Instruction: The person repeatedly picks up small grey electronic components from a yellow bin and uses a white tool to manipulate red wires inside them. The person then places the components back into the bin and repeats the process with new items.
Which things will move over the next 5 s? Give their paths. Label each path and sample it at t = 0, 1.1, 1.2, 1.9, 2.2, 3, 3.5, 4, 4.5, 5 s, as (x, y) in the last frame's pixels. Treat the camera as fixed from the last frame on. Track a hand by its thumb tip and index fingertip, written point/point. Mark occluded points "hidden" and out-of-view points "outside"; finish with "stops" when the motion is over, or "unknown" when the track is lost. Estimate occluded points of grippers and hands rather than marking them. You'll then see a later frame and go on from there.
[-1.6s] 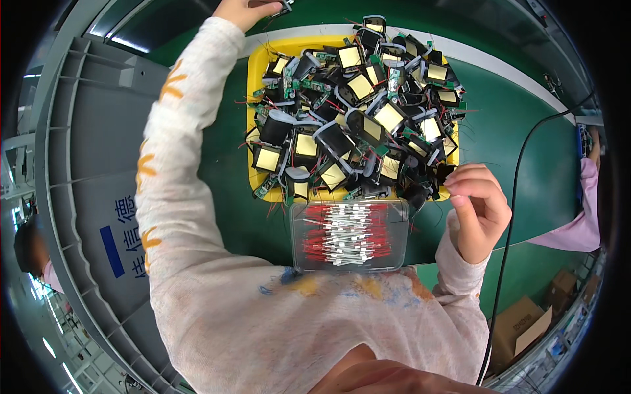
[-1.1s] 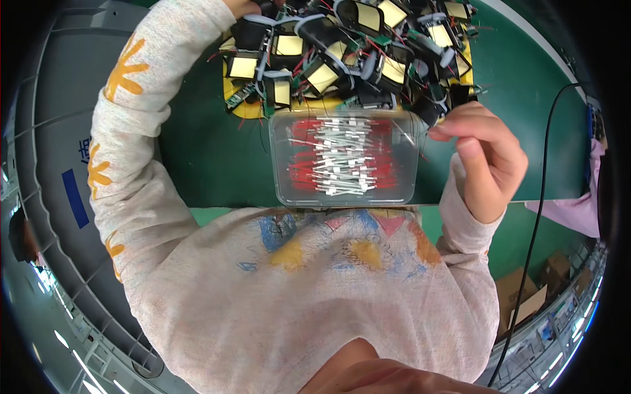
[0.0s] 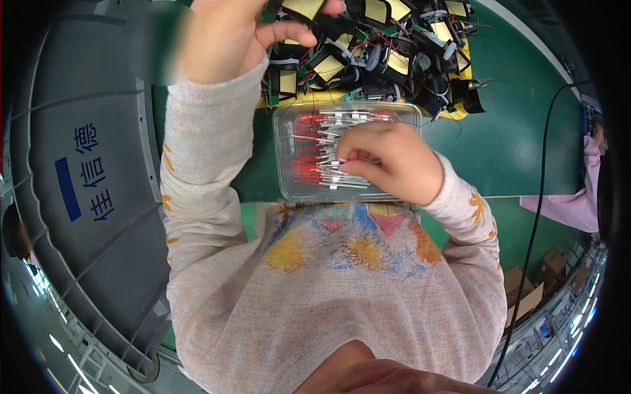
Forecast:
black module with grey cap: (301, 10) (348, 71) (349, 71) (324, 30) (330, 40) (286, 26) (362, 71) (334, 38) (341, 58) (342, 55)
white rod with red wires: hidden (421, 25) (418, 19) (454, 47) (435, 46) (461, 6) (424, 25) (486, 57) (468, 49) (472, 70)
left hand: outside (360, 94)/(386, 67) (358, 94)/(388, 67) (326, 44)/(347, 10) (338, 55)/(351, 6) (277, 95)/(311, 2) (380, 141)/(381, 55) (380, 93)/(322, 0) (379, 106)/(321, 14) (383, 109)/(322, 8)
right hand: (351, 169)/(349, 158) (404, 43)/(400, 20) (403, 38)/(398, 16) (477, 58)/(448, 24) (453, 51)/(426, 29) (453, 9)/outside (412, 27)/(428, 6) (485, 65)/(503, 41) (461, 63)/(488, 37) (445, 80)/(499, 53)

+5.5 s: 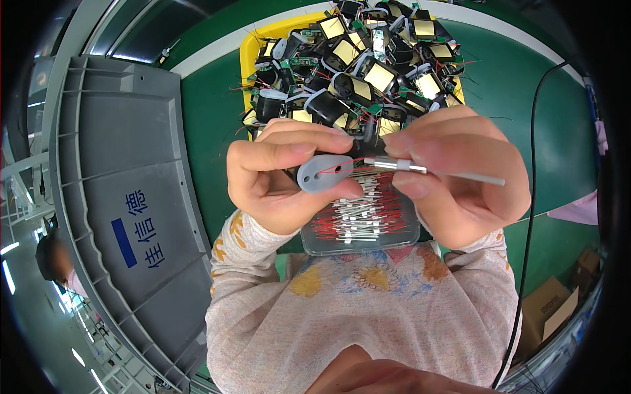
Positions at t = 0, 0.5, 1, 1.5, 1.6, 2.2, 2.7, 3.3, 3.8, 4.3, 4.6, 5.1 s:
white rod with red wires: (405, 165) (376, 207) (375, 208) (378, 200) (378, 200) (376, 202) (369, 204) (368, 203) (367, 202) (368, 202) (375, 200) (381, 183)
left hand: (363, 199)/(299, 147) (355, 183)/(289, 142) (357, 183)/(287, 142) unknown
right hand: (396, 175)/(427, 153) (362, 206)/(400, 201) (366, 209)/(398, 200) (370, 202)/(406, 192) (371, 201)/(403, 192) (375, 201)/(398, 190) (366, 207)/(395, 199) (368, 206)/(393, 199) (368, 202)/(391, 199) (372, 202)/(389, 192) (359, 203)/(387, 199) (379, 191)/(400, 178)

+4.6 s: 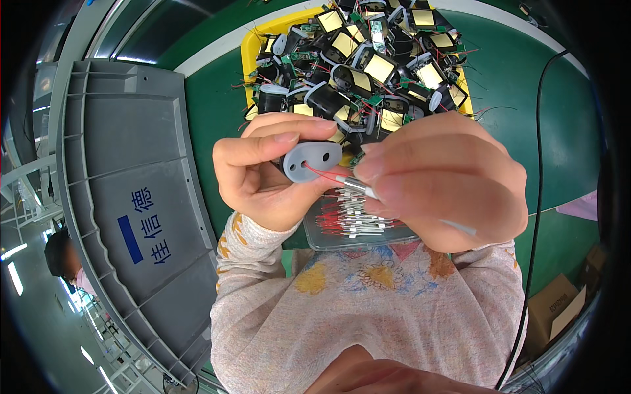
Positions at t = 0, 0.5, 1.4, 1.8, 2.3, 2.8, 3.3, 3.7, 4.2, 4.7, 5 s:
white rod with red wires: (369, 191) (376, 173) (376, 179) (373, 187) (371, 201) (365, 197) (364, 198) (341, 180) (358, 151) (349, 154) (340, 164)
left hand: (352, 180)/(283, 138) (352, 182)/(281, 139) (352, 178)/(279, 136) (352, 178)/(278, 139) (350, 187)/(285, 141) (347, 185)/(281, 140) (347, 190)/(278, 143) (347, 184)/(298, 138) (342, 176)/(309, 118) (343, 179)/(307, 140) (340, 179)/(302, 156)
right hand: (355, 195)/(377, 189) (376, 182)/(394, 167) (376, 186)/(395, 170) (372, 189)/(398, 180) (366, 202)/(394, 189) (375, 212)/(395, 193) (375, 202)/(386, 193) (368, 185)/(364, 179) (380, 155)/(377, 142) (386, 161)/(372, 139) (379, 179)/(360, 152)

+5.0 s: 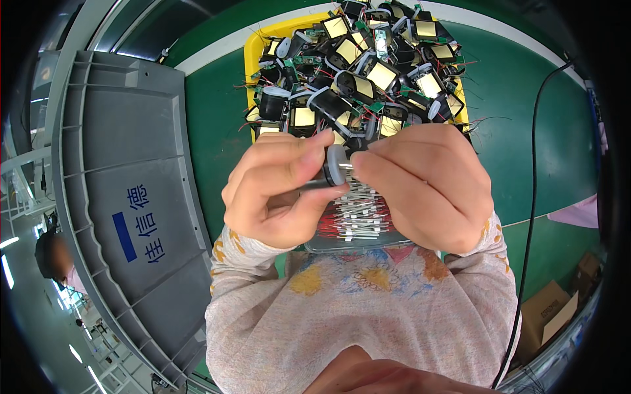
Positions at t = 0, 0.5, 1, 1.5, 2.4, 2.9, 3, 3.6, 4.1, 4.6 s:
black module with grey cap: (328, 166) (324, 161) (317, 121) (305, 109) (293, 115) (249, 6) (263, 2) hidden hidden hidden
white rod with red wires: (347, 166) (352, 156) (332, 91) (313, 79) (311, 84) hidden hidden hidden hidden hidden
black module with grey cap: hidden hidden hidden hidden hidden hidden hidden hidden (290, 118) (314, 140)
left hand: (345, 182)/(311, 156) (353, 183)/(322, 137) (337, 144)/(301, 98) (325, 125)/(288, 88) (315, 131)/(284, 100) outside (265, 0)/outside (291, 30)/(281, 20) (285, 169)/(297, 65) (337, 170)/(305, 113)
right hand: (382, 182)/(369, 155) (380, 159)/(368, 141) (339, 102)/(341, 92) (335, 85)/(333, 72) (312, 109)/(310, 92) (433, 147)/(433, 109) (442, 148)/(440, 121) (391, 212)/(382, 199) (370, 199)/(364, 193) (415, 198)/(420, 133)

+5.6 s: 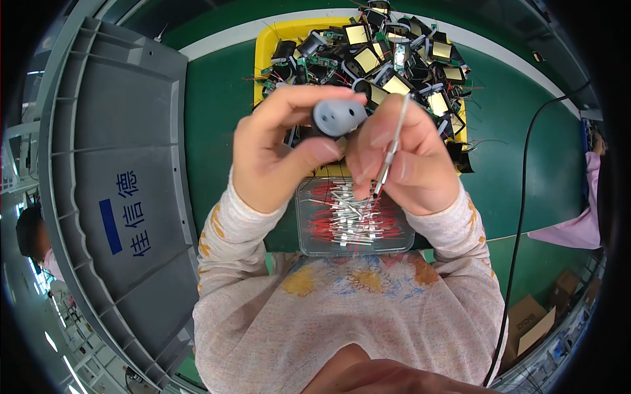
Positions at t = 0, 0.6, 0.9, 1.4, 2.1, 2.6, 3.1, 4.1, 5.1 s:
black module with grey cap: (337, 117) (347, 172) (339, 163) (352, 155) (357, 161) (357, 155) (356, 158) (342, 157) (348, 181)
white rod with red wires: (389, 158) (399, 134) (472, 122) (440, 193) (433, 185) (408, 208) (408, 213) (365, 162) (363, 182)
left hand: (331, 141)/(336, 93) (338, 198)/(358, 158) (331, 177)/(356, 149) (349, 178)/(344, 127) (355, 196)/(337, 128) (353, 172)/(340, 125) (352, 179)/(339, 127) (355, 187)/(334, 122) (361, 208)/(345, 152)
right hand: (400, 164)/(380, 132) (389, 144)/(394, 130) (479, 125)/(482, 111) (418, 198)/(462, 184) (414, 190)/(457, 179) (395, 211)/(443, 208) (391, 213)/(445, 216) (388, 173)/(393, 159) (388, 179)/(387, 176)

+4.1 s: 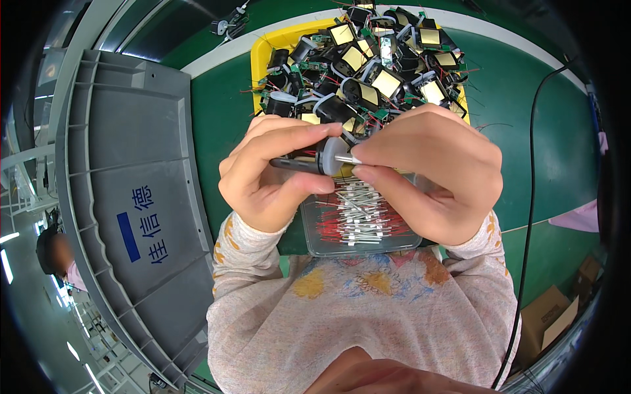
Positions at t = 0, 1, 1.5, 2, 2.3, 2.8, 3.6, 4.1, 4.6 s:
black module with grey cap: (317, 158) (328, 180) (305, 129) (293, 132) (201, 36) (221, 20) stops
white rod with red wires: (350, 160) (350, 180) (337, 90) (337, 95) (227, 17) (233, 7) hidden hidden hidden
black module with grey cap: hidden hidden hidden hidden hidden (312, 50) (296, 62) (284, 131) (338, 159)
white rod with red wires: hidden hidden hidden hidden hidden hidden hidden (394, 152) (384, 136)
left hand: (344, 185)/(315, 125) (350, 206)/(324, 153) (319, 134)/(307, 99) (316, 137)/(296, 102) (213, 28)/(211, 23) (295, 37)/(295, 20) (306, 72)/(301, 48) (301, 169)/(287, 107) (337, 185)/(333, 136)
right hand: (375, 169)/(373, 154) (376, 175)/(368, 172) (342, 112)/(337, 60) (334, 115)/(332, 77) (465, 121)/(472, 86) (464, 131)/(467, 103) (361, 230)/(356, 222) (407, 135)/(395, 110) (376, 113)/(396, 83)

